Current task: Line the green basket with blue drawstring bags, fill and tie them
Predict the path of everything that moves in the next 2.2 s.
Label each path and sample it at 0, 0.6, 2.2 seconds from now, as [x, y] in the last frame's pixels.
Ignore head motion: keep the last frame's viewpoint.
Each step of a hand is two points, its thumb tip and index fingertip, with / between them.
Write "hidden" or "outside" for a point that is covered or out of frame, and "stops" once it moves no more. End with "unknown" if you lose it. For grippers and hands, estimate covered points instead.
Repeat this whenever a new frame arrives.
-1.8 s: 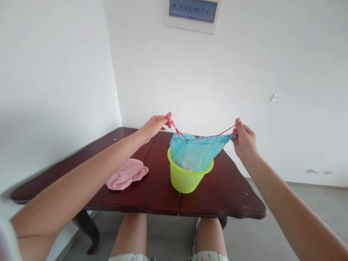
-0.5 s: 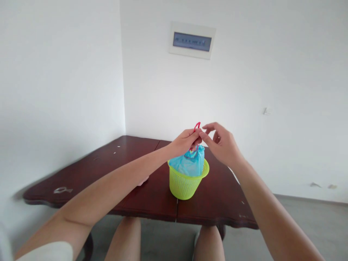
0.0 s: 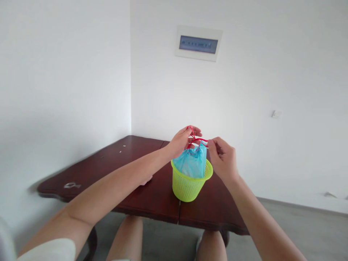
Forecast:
left hand: [194, 126]/[198, 132] [190, 121]/[192, 133] [197, 155]/[196, 162]
right hand: [208, 141]/[208, 152] [205, 147]/[202, 154] [208, 140]/[209, 142]

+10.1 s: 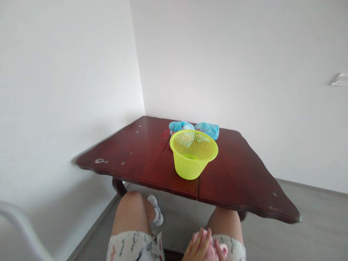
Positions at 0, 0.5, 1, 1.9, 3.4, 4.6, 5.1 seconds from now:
green plastic basket: [192, 154] [192, 154] [192, 154] [199, 153] [204, 146] stops
pink cloth: [212, 249] [197, 230] [230, 151] [193, 144] hidden hidden [219, 193]
left hand: [211, 257]/[219, 240] [200, 242]/[197, 209] [182, 174]/[175, 147] [190, 164]/[181, 148] [205, 159]/[190, 149] [202, 161]/[191, 147] [193, 208]/[181, 209]

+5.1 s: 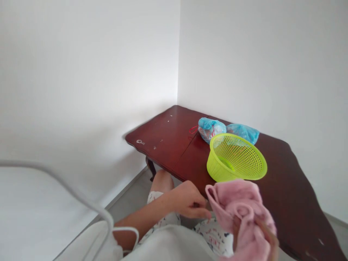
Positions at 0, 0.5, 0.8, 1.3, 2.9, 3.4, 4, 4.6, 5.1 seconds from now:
blue drawstring bag: [243, 133] [243, 133] [243, 133] [243, 133] [249, 139] [275, 172] [276, 201] [278, 211] [258, 202]
pink cloth: [242, 216] [194, 188] [193, 162] [183, 144] stops
left hand: [211, 220]/[199, 211] [200, 193]/[201, 181] [192, 162]/[189, 162] [186, 151]/[178, 143] [187, 155]/[179, 145] [186, 151]/[179, 144] [245, 206]/[246, 198] [261, 225]/[253, 214] [240, 193]/[232, 191]
right hand: [235, 216]/[237, 209] [192, 210]/[196, 185] [209, 217]/[204, 198] [225, 215]/[217, 210] [268, 155]/[266, 161] [279, 180]/[282, 199] [267, 202]/[267, 220] [265, 213]/[263, 216] [280, 203]/[273, 211]

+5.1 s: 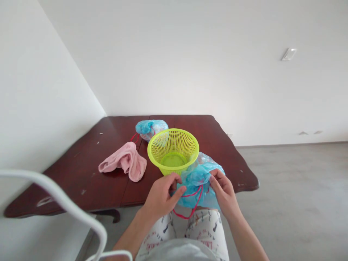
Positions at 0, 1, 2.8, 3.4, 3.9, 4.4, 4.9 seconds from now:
blue drawstring bag: [200, 181] [199, 180] [198, 180] [201, 193] [202, 188] [205, 196] [205, 202]
left hand: [184, 187]/[179, 188] [185, 177]/[182, 184] [150, 195]/[152, 197] [198, 190]/[200, 191] [134, 184]/[144, 200] [198, 191]/[200, 174] [195, 178]/[195, 170]
right hand: [209, 175]/[209, 183] [197, 177]/[199, 183] [229, 166]/[228, 170] [214, 165]/[213, 171] [226, 164]/[225, 168] [214, 161]/[213, 167] [221, 183]/[215, 175]

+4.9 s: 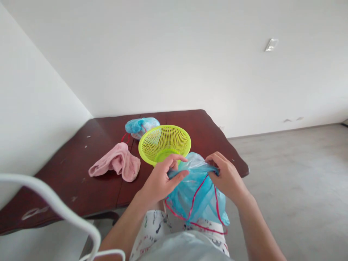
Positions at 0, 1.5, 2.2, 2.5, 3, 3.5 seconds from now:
blue drawstring bag: [197, 192] [196, 194] [218, 192] [223, 190] [220, 208] [239, 197]
left hand: [187, 171]/[186, 163] [168, 164]/[173, 165] [164, 180]/[177, 187] [171, 185]/[163, 194] [206, 190]/[216, 192] [225, 191]/[222, 143]
right hand: [212, 173]/[206, 166] [221, 176]/[218, 176] [276, 168]/[277, 163] [284, 153]/[285, 154] [228, 172]/[229, 172] [286, 170]/[288, 172]

